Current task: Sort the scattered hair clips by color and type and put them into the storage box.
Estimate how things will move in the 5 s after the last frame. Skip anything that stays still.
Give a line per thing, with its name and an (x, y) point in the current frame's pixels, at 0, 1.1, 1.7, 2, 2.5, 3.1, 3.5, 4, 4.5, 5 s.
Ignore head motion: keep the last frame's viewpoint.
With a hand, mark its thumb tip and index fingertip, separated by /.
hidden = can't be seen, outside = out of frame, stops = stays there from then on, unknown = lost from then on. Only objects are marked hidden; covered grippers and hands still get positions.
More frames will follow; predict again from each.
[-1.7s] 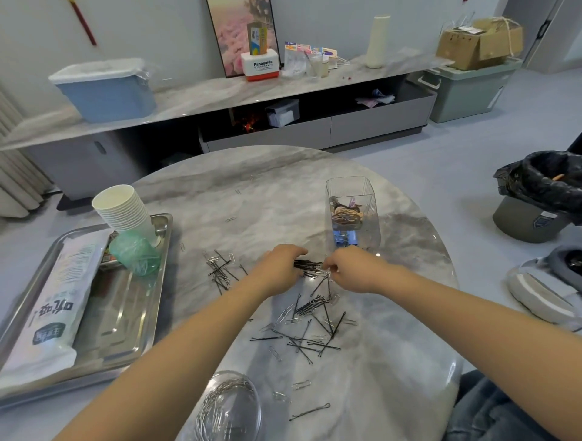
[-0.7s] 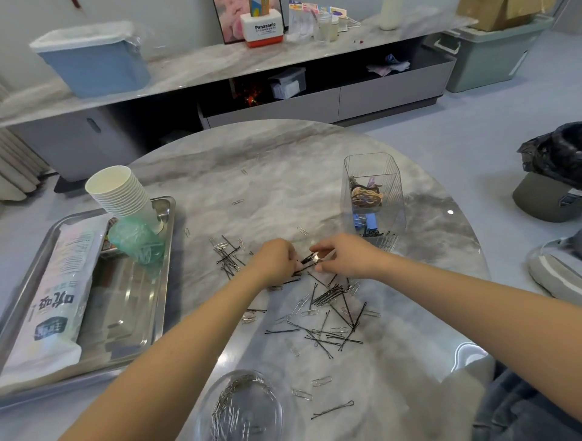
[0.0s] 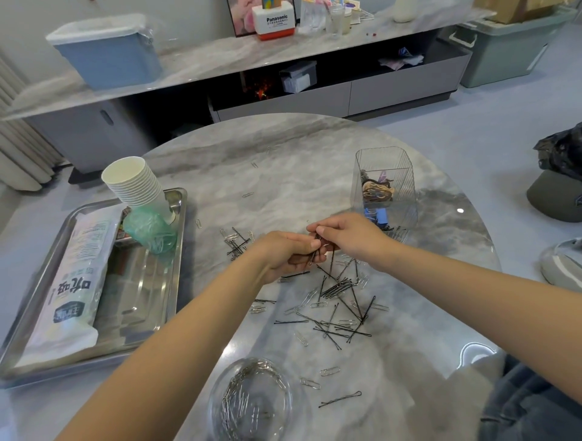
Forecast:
bunch of black bobby pins: (316, 247) (275, 267) (280, 265) (282, 259) (280, 265) (283, 263) (271, 258) (263, 265) (272, 272) (255, 275)
black bobby pin: (321, 289) (323, 292) (312, 264) (306, 247) hidden hidden hidden hidden hidden hidden
black bobby pin: hidden (312, 261) (312, 261) (312, 261) (311, 261) (283, 253) hidden hidden hidden hidden
left hand: (319, 247)/(323, 244) (274, 245)/(272, 247) (278, 244)/(286, 248) (280, 238)/(290, 244) (278, 252)/(277, 249) (270, 240)/(282, 242) (263, 242)/(274, 237) (255, 243)/(267, 241) (269, 254)/(276, 240) (251, 260)/(257, 245)
right hand: (318, 228)/(307, 227) (330, 276)/(338, 273) (332, 282)/(340, 280) (305, 250)/(309, 256) (318, 257)/(315, 251) (287, 247)/(288, 247) (304, 265)/(302, 262) (317, 272)/(319, 271) (280, 259)/(280, 259) (301, 263)/(305, 266)

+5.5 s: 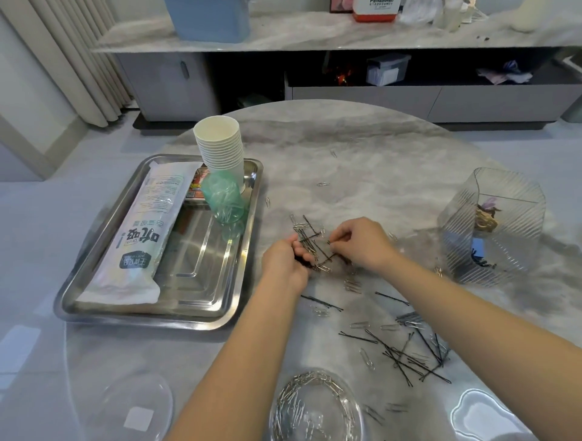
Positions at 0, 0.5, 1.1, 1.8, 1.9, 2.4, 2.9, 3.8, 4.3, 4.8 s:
bunch of black bobby pins: (303, 260) (295, 261) (289, 262) (289, 260) (290, 265) (291, 264) (294, 258) (293, 257) (293, 257) (289, 253)
left hand: (295, 248)/(300, 235) (286, 247)/(293, 233) (282, 246)/(286, 237) (278, 242)/(279, 236) (277, 249)/(279, 239) (277, 251)/(279, 239) (281, 238)/(294, 236) (286, 240)/(292, 234) (278, 236)/(287, 234) (281, 237)/(291, 227)
right hand: (330, 244)/(327, 242) (321, 246)/(320, 240) (310, 232)/(306, 230) (300, 227)/(303, 231) (300, 235)/(308, 240) (316, 245)/(323, 237) (295, 242)/(309, 247) (330, 248)/(340, 256) (320, 219)/(321, 219) (312, 230)/(326, 227)

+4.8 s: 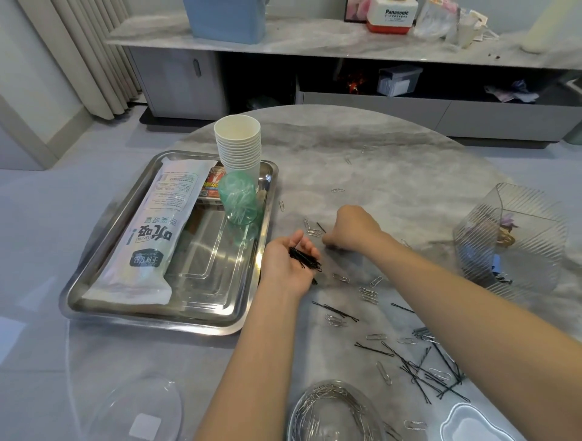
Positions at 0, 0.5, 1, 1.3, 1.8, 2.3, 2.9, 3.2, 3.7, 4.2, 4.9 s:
bunch of black bobby pins: (305, 259) (295, 273) (291, 293) (296, 294) (292, 291) (294, 292) (307, 297) (306, 295) (304, 292) (301, 292) (322, 291)
left hand: (296, 242)/(308, 233) (295, 255)/(298, 246) (283, 270)/(296, 265) (280, 260)/(299, 266) (286, 270)/(290, 263) (286, 270)/(294, 264) (289, 266)/(310, 267) (295, 265)/(308, 266) (302, 271)/(306, 266) (296, 269)/(306, 263) (323, 270)/(323, 266)
right hand: (327, 237)/(343, 234) (329, 255)/(329, 256) (319, 281)/(331, 284) (301, 287)/(323, 293) (303, 266)/(310, 263) (325, 274)/(329, 277) (301, 279)/(320, 285) (316, 281)/(330, 282) (353, 309)/(348, 318) (354, 310)/(364, 317) (373, 324)/(374, 326)

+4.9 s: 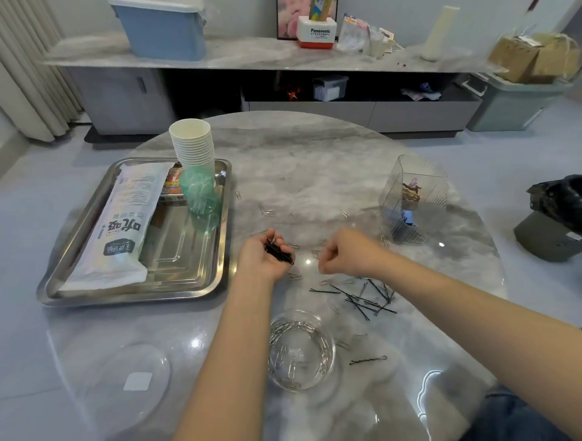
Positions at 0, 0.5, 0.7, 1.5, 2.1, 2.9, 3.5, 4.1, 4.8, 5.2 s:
bunch of black bobby pins: (278, 252) (291, 255) (310, 257) (309, 280) (328, 286) (322, 285) (335, 287) (331, 282) (312, 279) (322, 282)
black bobby pin: (368, 360) (368, 360) (368, 360) (365, 360) (342, 270) hidden hidden hidden hidden hidden
black bobby pin: (325, 291) (324, 286) (335, 243) hidden hidden hidden hidden hidden hidden hidden
black bobby pin: hidden hidden hidden hidden hidden (354, 302) (377, 290) (371, 340) (379, 342) (334, 269)
left hand: (278, 236)/(277, 231) (286, 237)/(293, 231) (299, 229)/(312, 231) (299, 256)/(315, 252) (318, 258)/(333, 256) (313, 260)/(326, 256) (326, 257)/(340, 258) (317, 260)/(332, 257) (309, 261)/(314, 253) (309, 256)/(326, 254)
right hand: (321, 268)/(321, 270) (335, 283)/(342, 292) (338, 245)/(343, 255) (370, 354)/(368, 355) (341, 266)/(346, 269) (374, 308)/(382, 307) (357, 278)/(361, 283) (340, 258)/(340, 257) (361, 323)/(374, 324) (324, 253)/(329, 262)

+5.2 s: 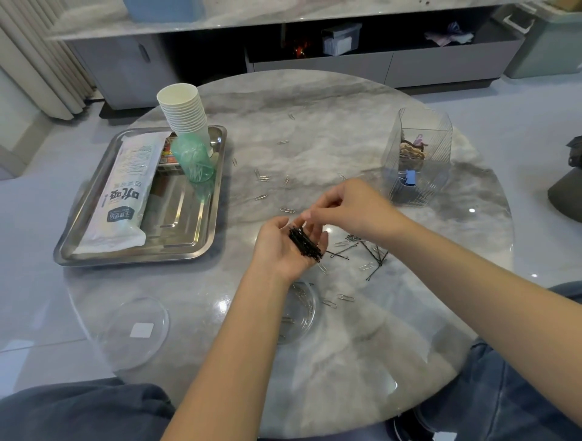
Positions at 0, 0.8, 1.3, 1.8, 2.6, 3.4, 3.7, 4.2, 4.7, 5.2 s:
bunch of black bobby pins: (306, 244) (277, 240) (308, 238) (301, 239) (307, 243) (317, 238) (317, 238) (331, 232) (323, 230) (324, 231)
black bobby pin: (336, 255) (336, 255) (336, 255) (330, 251) (326, 214) hidden hidden hidden hidden hidden
left hand: (294, 219)/(309, 215) (265, 212)/(273, 217) (293, 218)/(309, 212) (298, 222)/(301, 214) (294, 224)/(305, 218) (309, 221)/(317, 212) (309, 220)/(318, 211) (314, 209)/(331, 209) (306, 209)/(324, 204) (310, 210)/(327, 206)
right hand: (303, 214)/(308, 222) (318, 274)/(324, 279) (313, 219)/(324, 230) (341, 250)/(339, 250) (337, 221)/(335, 229) (357, 202)/(350, 204) (349, 222)/(349, 222) (336, 212)/(344, 220) (366, 228)/(361, 227) (366, 227)/(363, 227)

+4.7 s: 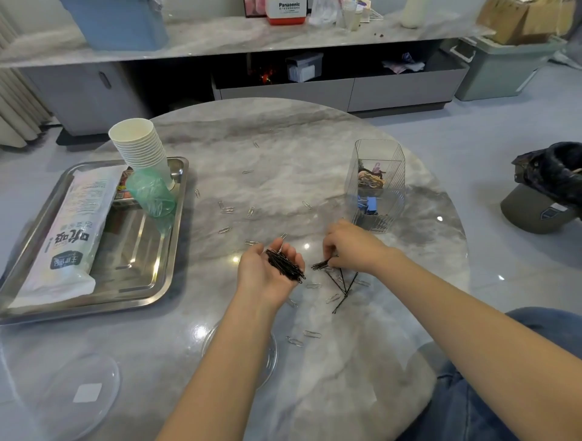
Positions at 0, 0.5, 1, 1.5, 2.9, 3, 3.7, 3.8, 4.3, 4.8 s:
bunch of black bobby pins: (286, 266) (287, 266) (283, 266) (285, 267) (287, 269) (289, 267) (299, 265) (304, 263) (368, 210) hidden
small cluster of black bobby pins: (323, 265) (316, 263) (312, 258) (289, 238) (287, 267) (289, 266) hidden hidden hidden hidden
black bobby pin: hidden hidden hidden (330, 251) (330, 251) (330, 251) (324, 243) (319, 230) hidden hidden
left hand: (269, 244)/(285, 239) (272, 245)/(288, 241) (267, 246)/(284, 242) (268, 241)/(287, 240) (272, 244)/(288, 241) (275, 244)/(291, 240) (298, 247)/(301, 242) (298, 241)/(304, 240) (367, 180)/(377, 185) (385, 204)/(407, 183)
right hand: (331, 258)/(326, 257) (331, 256)/(328, 255) (326, 262)/(330, 256) (290, 243)/(296, 248) (289, 243)/(298, 247) (288, 246)/(294, 248) (330, 252)/(343, 251) (324, 238)/(335, 244) (403, 171)/(401, 183) (423, 160)/(419, 176)

